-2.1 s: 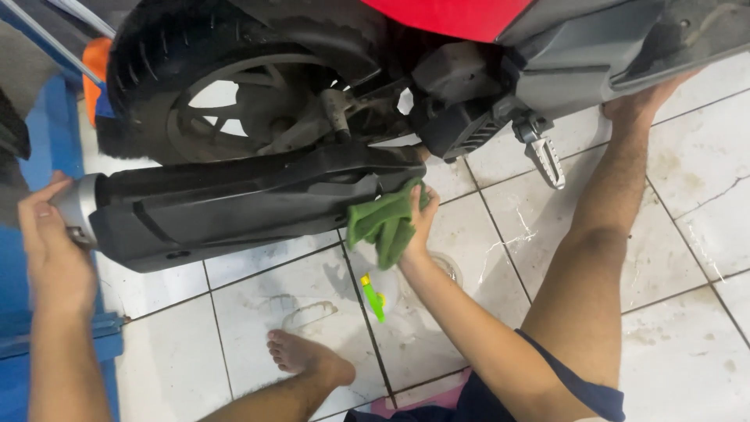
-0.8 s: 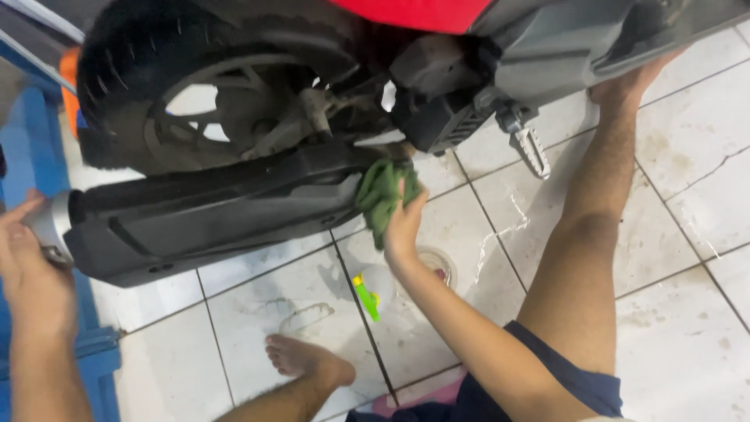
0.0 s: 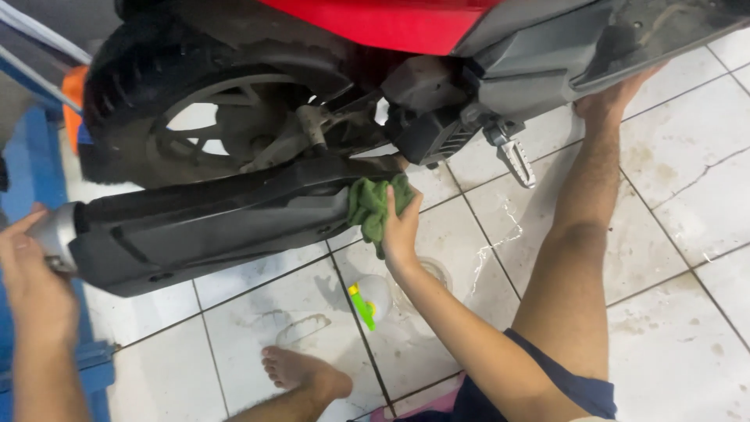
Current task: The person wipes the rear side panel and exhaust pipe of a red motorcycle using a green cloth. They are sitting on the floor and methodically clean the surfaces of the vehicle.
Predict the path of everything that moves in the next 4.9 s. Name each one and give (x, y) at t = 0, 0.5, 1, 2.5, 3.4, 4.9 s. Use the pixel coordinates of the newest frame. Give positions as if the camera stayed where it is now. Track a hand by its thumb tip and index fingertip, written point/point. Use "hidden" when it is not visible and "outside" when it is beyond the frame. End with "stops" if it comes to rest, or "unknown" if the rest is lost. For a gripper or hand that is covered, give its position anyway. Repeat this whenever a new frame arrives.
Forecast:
green cloth: (376, 209) (342, 251) (341, 262) (293, 308) (251, 354) (265, 278)
left hand: (19, 239)/(44, 218) (72, 241)/(36, 211) (358, 285)/(328, 227) (266, 317)/(274, 308) (218, 330)/(226, 318) (90, 328)/(96, 256)
right hand: (392, 187)/(400, 187) (343, 230)/(376, 202) (349, 225)/(360, 195) (293, 301)/(315, 201) outside/(249, 256) (422, 150)/(422, 175)

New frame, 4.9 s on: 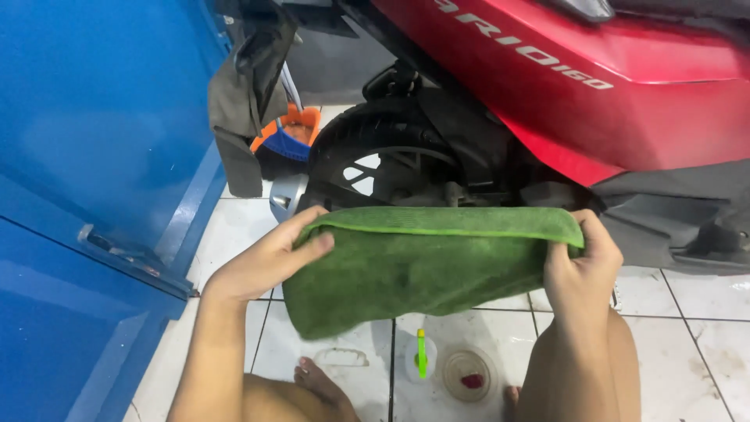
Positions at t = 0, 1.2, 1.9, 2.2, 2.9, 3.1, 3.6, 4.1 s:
green cloth: (424, 264) (434, 246) (443, 300) (452, 315) (427, 313) (435, 316) (448, 315) (449, 340)
left hand: (330, 238)/(322, 208) (308, 212)/(306, 209) (277, 294)/(317, 274) (322, 297)/(341, 295) (263, 312)/(279, 301) (331, 312)/(325, 318) (415, 306)/(445, 267) (420, 345)/(421, 320)
right hand: (563, 231)/(557, 245) (522, 228)/(535, 201) (566, 252)/(591, 254) (571, 307)/(565, 300) (590, 295)/(563, 308) (580, 318)/(513, 316) (423, 342)/(438, 294) (464, 308)/(451, 321)

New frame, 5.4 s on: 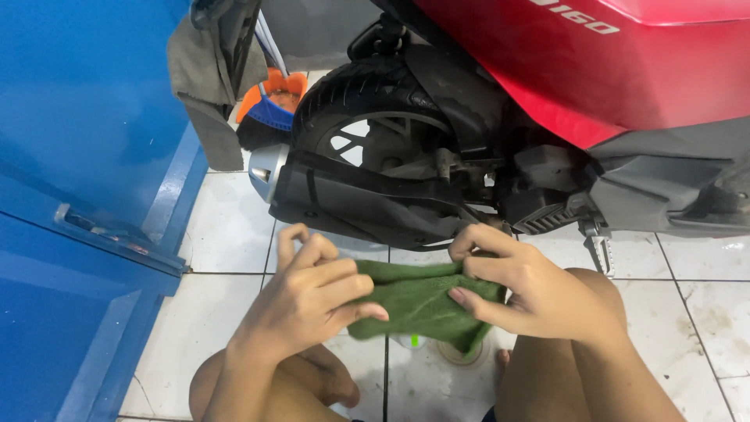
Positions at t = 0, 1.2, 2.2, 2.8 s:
green cloth: (422, 302) (427, 272) (616, 378) (614, 341)
left hand: (390, 315)/(356, 298) (356, 259)/(326, 200) (557, 301)/(551, 305) (571, 294)/(579, 281)
right hand: (454, 292)/(484, 297) (463, 270)/(477, 258) (658, 356)/(672, 362) (685, 321)/(714, 310)

